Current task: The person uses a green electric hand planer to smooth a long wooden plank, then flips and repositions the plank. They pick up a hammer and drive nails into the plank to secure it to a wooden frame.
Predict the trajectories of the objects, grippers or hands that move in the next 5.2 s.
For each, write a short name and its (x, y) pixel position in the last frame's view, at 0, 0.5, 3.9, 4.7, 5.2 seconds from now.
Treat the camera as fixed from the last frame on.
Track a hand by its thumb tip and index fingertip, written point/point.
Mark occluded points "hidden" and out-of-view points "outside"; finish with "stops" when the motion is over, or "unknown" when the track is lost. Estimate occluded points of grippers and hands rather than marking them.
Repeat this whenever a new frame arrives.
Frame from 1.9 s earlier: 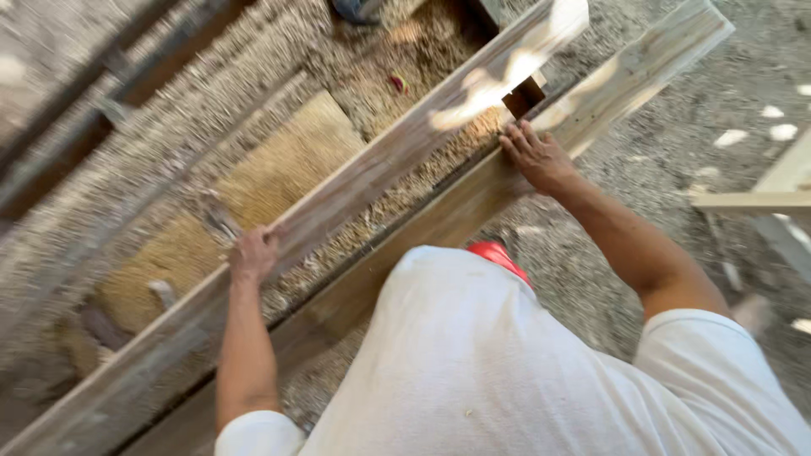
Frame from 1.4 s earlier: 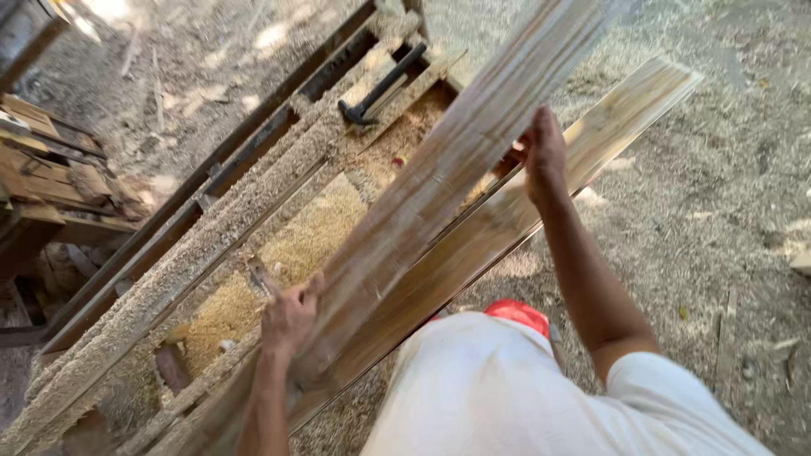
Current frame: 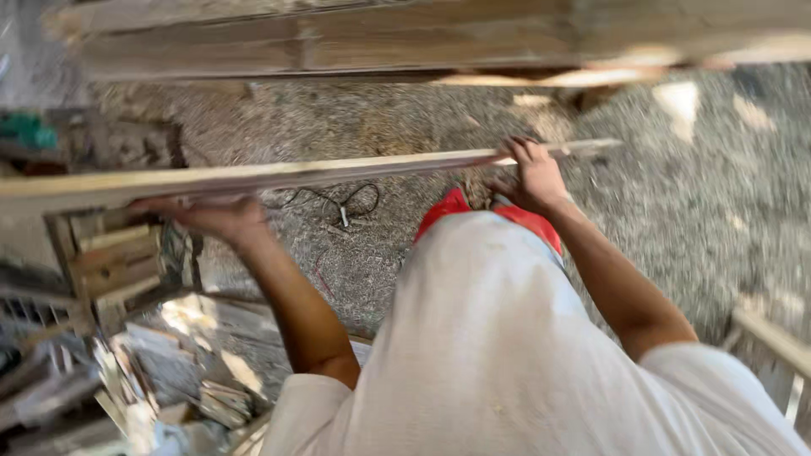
long wooden plank: (266, 177) (423, 138) (606, 32) (578, 38) (569, 37)
left hand: (150, 221)/(136, 192) (291, 141)/(315, 113) (627, 84)/outside (604, 96)/outside outside
right hand: (491, 183)/(508, 143) (610, 156)/(635, 141) outside outside unknown

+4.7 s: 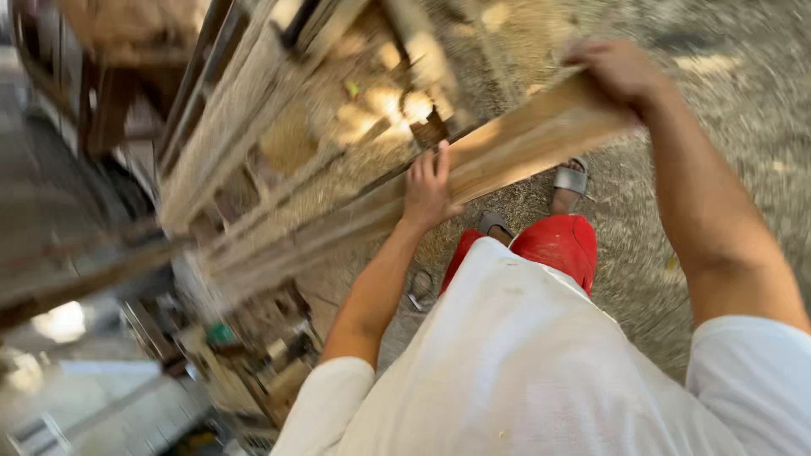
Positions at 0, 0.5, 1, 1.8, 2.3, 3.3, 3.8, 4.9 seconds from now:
black claw hammer: (302, 23) (309, 22) (314, 22) outside outside (750, 131) (738, 146) (690, 186)
left hand: (465, 211)/(442, 142) (361, 73)/(327, 37) (328, 21)/outside (567, 175)/(540, 86) (544, 172)/(534, 86) (545, 169)/(533, 85) (546, 176)/(525, 90) unknown

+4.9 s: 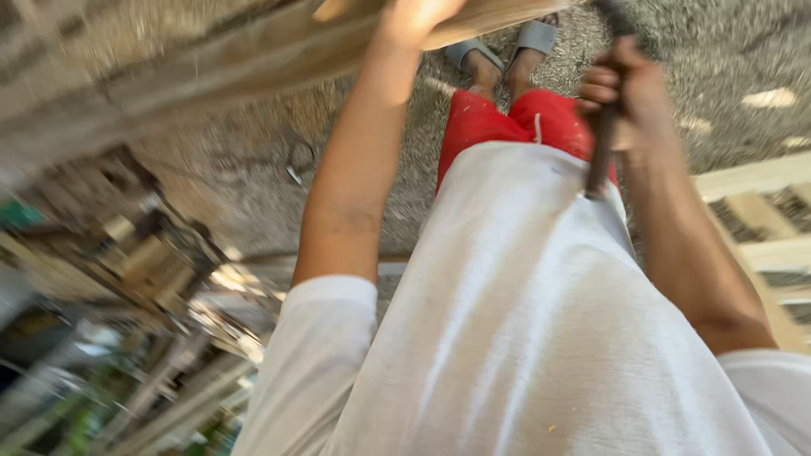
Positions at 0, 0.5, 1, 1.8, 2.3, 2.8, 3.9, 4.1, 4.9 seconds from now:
long wooden plank: hidden (498, 7) (379, 68) (385, 76) (407, 68) (430, 36) outside stops
black claw hammer: (611, 95) outside outside outside outside outside outside (174, 23) (86, 108)
right hand: (627, 34)/(607, 58) outside outside outside outside outside (218, 18)/outside (172, 48)/(166, 28) (65, 128)/(54, 111)

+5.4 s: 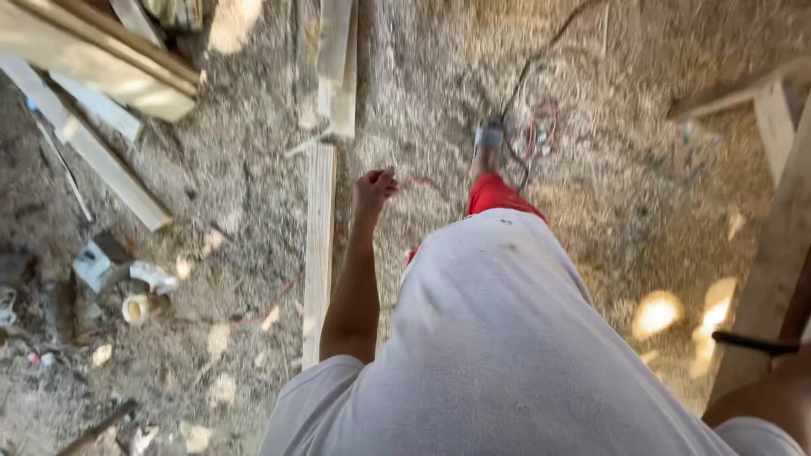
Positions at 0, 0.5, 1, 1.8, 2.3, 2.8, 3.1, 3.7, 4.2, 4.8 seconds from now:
black claw hammer: (758, 343) (639, 156) (512, 149) (458, 158) (474, 147) (452, 156) (450, 163) (454, 152) (462, 161) (548, 217)
small bunch of nails: hidden hidden hidden hidden hidden hidden hidden outside outside (565, 185)
left hand: (394, 158)/(398, 167) outside outside outside outside outside outside outside outside (541, 183)/(545, 184)
right hand: (778, 312)/(777, 325) (641, 108)/(621, 120) (497, 137)/(481, 150) (445, 155)/(429, 163) (465, 140)/(450, 146) (457, 143)/(438, 146) (445, 142)/(429, 173) (452, 142)/(434, 148) (469, 143)/(459, 150) (550, 196)/(540, 199)

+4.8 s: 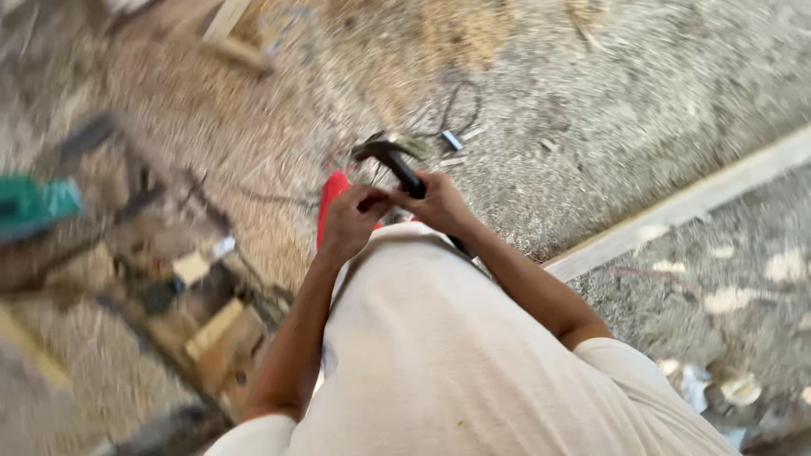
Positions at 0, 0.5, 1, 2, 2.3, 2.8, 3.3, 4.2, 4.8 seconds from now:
black claw hammer: (408, 180) (462, 38) outside outside outside outside outside outside outside
small bunch of nails: (375, 184) (423, 59) hidden hidden hidden hidden hidden hidden outside
left hand: (387, 204)/(385, 198) (432, 70)/(432, 67) outside outside (192, 4)/(203, 5) (190, 6)/(197, 10) (182, 2)/(184, 2) outside/(188, 1) outside
right hand: (392, 195)/(399, 196) (440, 69)/(446, 77) outside outside outside outside outside outside outside

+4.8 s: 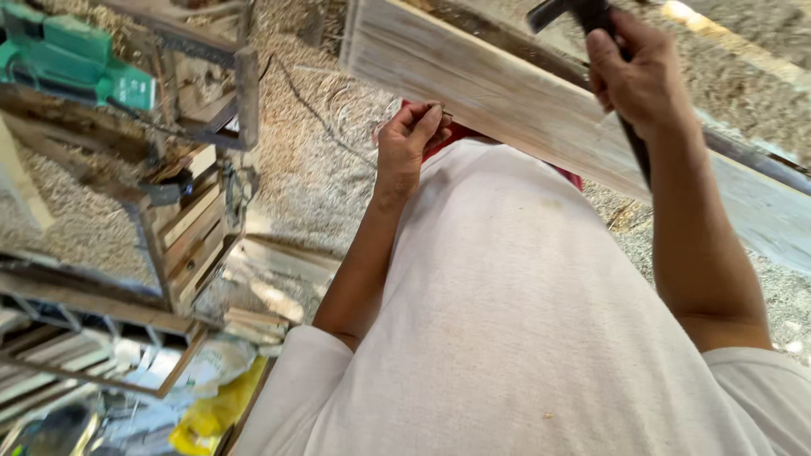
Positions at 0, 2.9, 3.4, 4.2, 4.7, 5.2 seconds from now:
black claw hammer: (611, 57) (725, 393) (597, 244) (606, 344) outside outside
small bunch of nails: (444, 115) hidden hidden outside outside hidden
right hand: (591, 37)/(584, 32) (636, 357)/(620, 301) (593, 259)/(577, 269) (621, 339)/(612, 337) outside outside

